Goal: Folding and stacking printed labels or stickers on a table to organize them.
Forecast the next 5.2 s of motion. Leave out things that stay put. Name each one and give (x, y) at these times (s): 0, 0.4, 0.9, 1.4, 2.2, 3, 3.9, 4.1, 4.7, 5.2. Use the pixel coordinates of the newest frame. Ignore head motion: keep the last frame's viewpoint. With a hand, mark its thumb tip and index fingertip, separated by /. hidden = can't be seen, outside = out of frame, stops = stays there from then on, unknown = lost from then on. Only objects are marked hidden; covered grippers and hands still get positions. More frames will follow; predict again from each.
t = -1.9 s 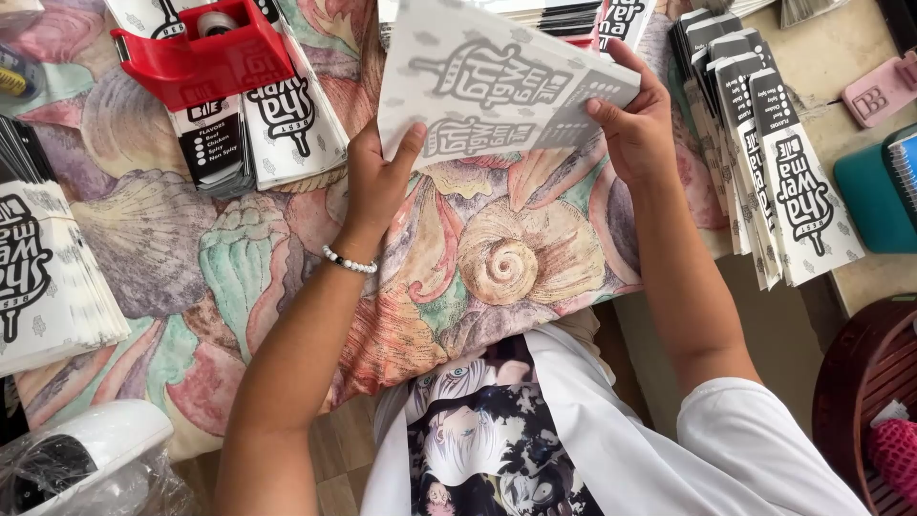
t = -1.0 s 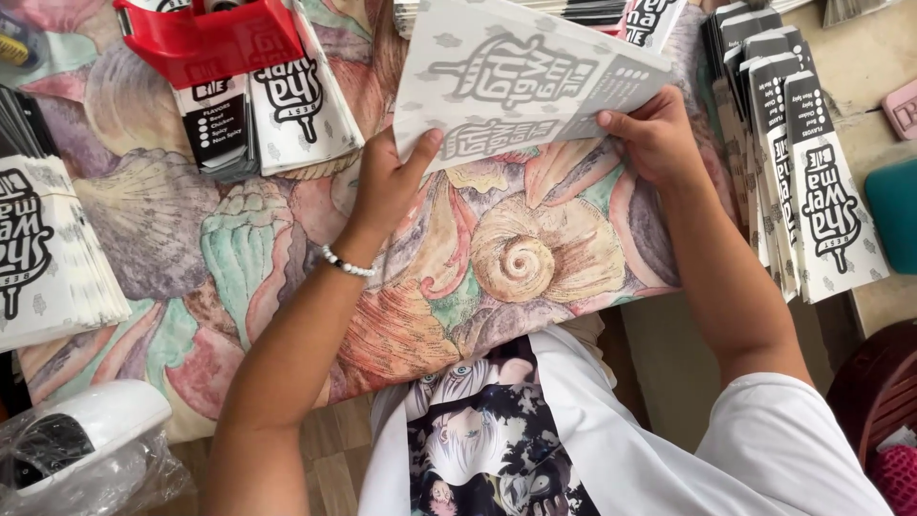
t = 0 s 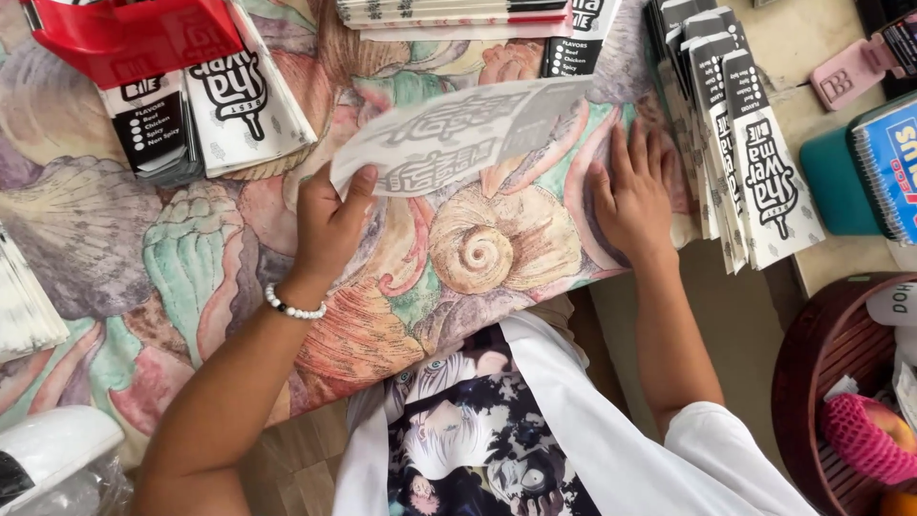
printed shawarma paper wrapper: (458, 135) (454, 118) (451, 97) (460, 98) (435, 106) (488, 241) stops
left hand: (373, 158)/(383, 176) (361, 146)/(374, 123) (359, 138)/(363, 115) (377, 146)/(379, 122) (379, 146)/(385, 120) (400, 152)/(398, 137) (405, 158)/(409, 155) (404, 164)/(404, 160) (410, 172)/(379, 167) (393, 162)/(399, 162)
right hand: (592, 166)/(617, 128) (554, 131)/(602, 39) (546, 114)/(547, 87) (541, 122)/(539, 94) (463, 36)/(475, 7) (457, 163)/(454, 170) (466, 165)/(444, 164) (461, 176)/(436, 163) (462, 177)/(425, 167) (466, 186)/(426, 171)

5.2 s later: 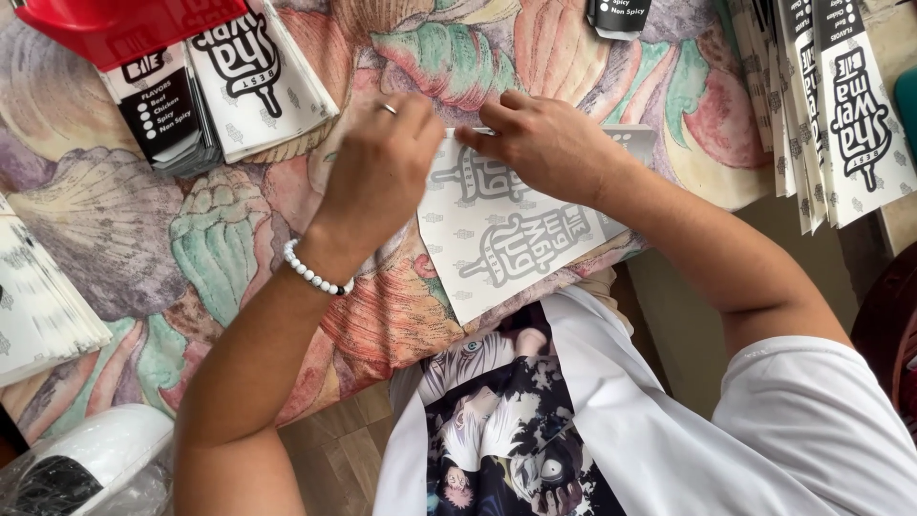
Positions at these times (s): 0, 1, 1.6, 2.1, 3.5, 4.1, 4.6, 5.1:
left hand: (426, 126)/(432, 125) (444, 163)/(464, 119) (434, 164)/(480, 124) (460, 157)/(512, 120) (431, 143)/(452, 150) (431, 146)/(492, 123) (531, 173)/(519, 116) (521, 163)/(539, 112)
right hand: (505, 148)/(459, 133) (634, 122)/(592, 121) (629, 132)/(569, 120) (610, 133)/(531, 119) (641, 153)/(613, 127) (566, 148)/(551, 141) (639, 132)/(622, 123) (674, 128)/(680, 105)

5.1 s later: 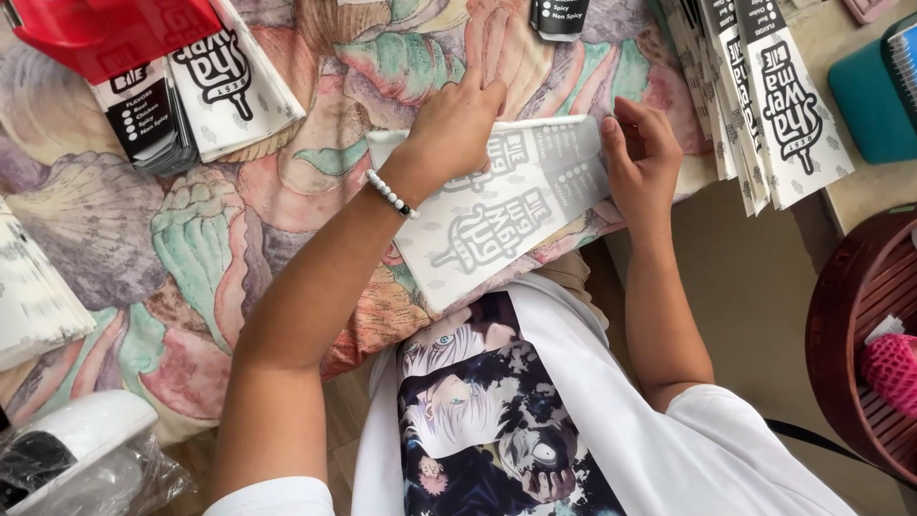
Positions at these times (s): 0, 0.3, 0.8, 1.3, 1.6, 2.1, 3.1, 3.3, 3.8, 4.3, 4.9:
printed shawarma paper wrapper: (491, 201) (500, 207) (527, 82) (526, 88) (514, 73) (486, 116) (506, 112) (503, 106) (494, 110) stops
left hand: (478, 162)/(490, 114) (474, 146)/(495, 142) (460, 115)/(449, 115) (446, 125)/(447, 121) (456, 168)/(463, 117) (402, 117)/(405, 92) (430, 177)/(427, 166) (421, 177)/(425, 176) (418, 175)/(418, 180) (418, 174)/(414, 181) (410, 174)/(419, 170)
right hand: (607, 121)/(614, 100) (633, 116)/(637, 86) (555, 127)/(560, 90) (533, 121)/(552, 100) (569, 83)/(580, 50) (487, 63)/(479, 48) (464, 178)/(460, 177) (461, 160)/(459, 163) (464, 161)/(463, 164) (479, 160)/(480, 162) (536, 141)/(528, 144)

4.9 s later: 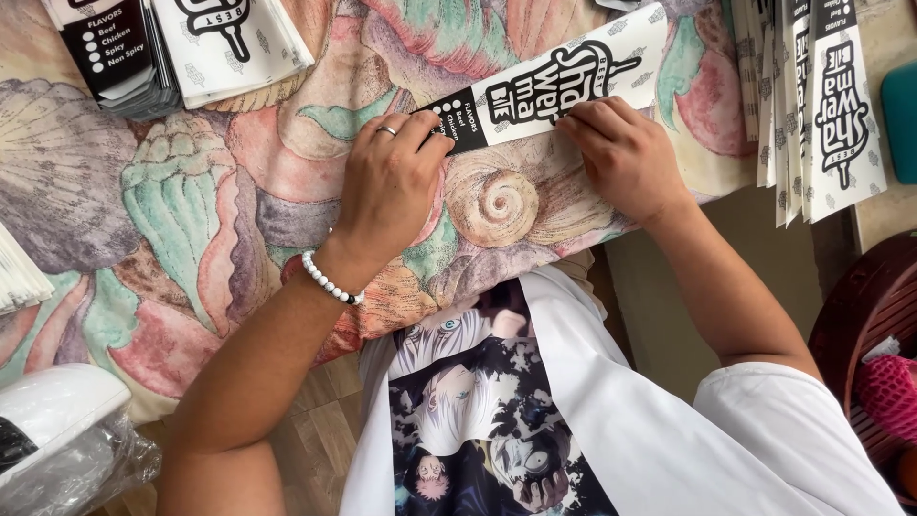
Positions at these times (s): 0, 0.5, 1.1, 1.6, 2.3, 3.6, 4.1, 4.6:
printed shawarma paper wrapper: (542, 89) (541, 88) (544, 90) (532, 90) (541, 88) (537, 94) (535, 86) (523, 90)
left hand: (437, 151)/(447, 147) (424, 154)/(440, 153) (433, 146)/(447, 145) (430, 164)/(454, 159) (436, 165)/(467, 145) (441, 160)/(465, 144) (445, 161)/(466, 139) (438, 157)/(476, 133)
right hand: (577, 126)/(567, 128) (610, 113)/(597, 110) (516, 148)/(495, 138) (602, 114)/(585, 109) (516, 141)/(503, 131) (569, 113)/(555, 108) (518, 70)/(498, 61) (681, 1)/outside

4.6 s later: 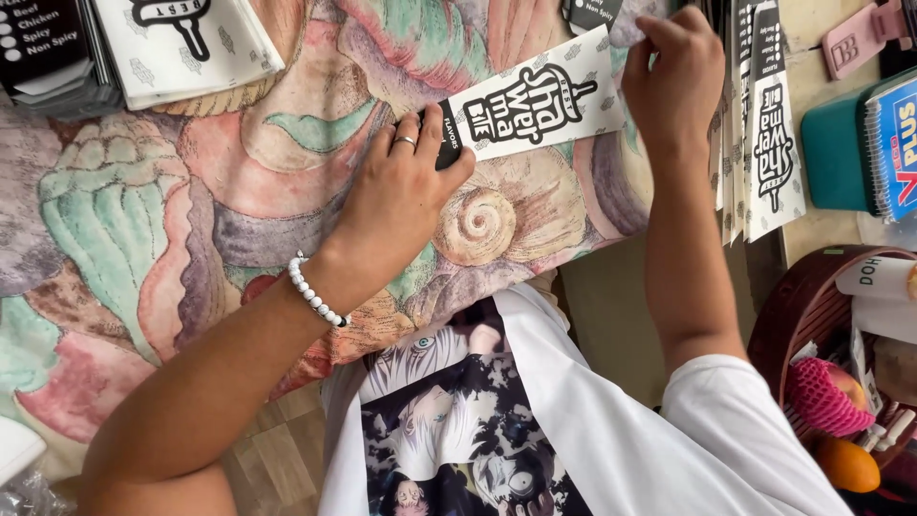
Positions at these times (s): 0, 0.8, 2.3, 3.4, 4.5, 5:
printed shawarma paper wrapper: (512, 112) (516, 108) (512, 109) (518, 112) (572, 169) (652, 213)
left hand: (423, 174)/(461, 151) (428, 169)/(475, 151) (414, 171)/(483, 146) (438, 165)/(433, 128) (473, 164)/(485, 166) (574, 167)/(591, 156)
right hand: (653, 38)/(636, 16) (585, 139)/(577, 130) (567, 148)/(546, 143) (621, 94)/(568, 68) (642, 164)/(648, 166) (619, 210)/(632, 194)

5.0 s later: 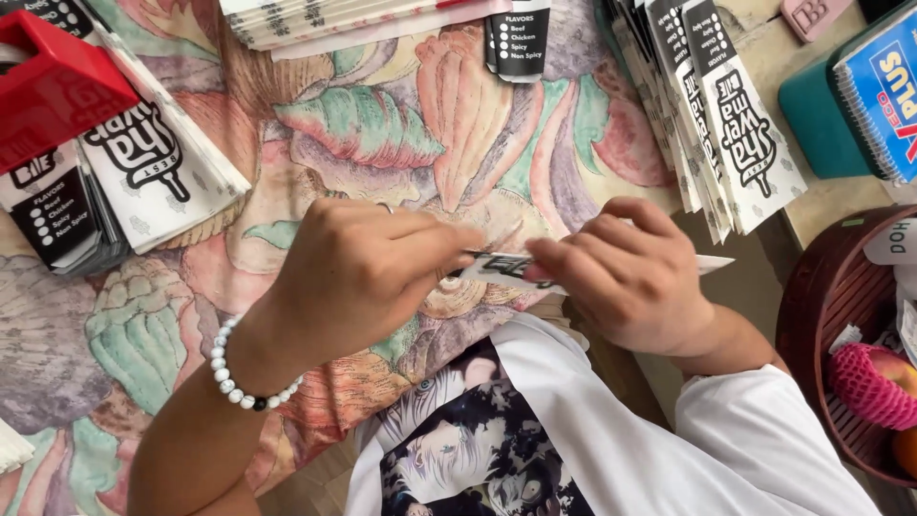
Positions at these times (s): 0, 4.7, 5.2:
printed shawarma paper wrapper: (552, 269) (742, 120) (742, 120)

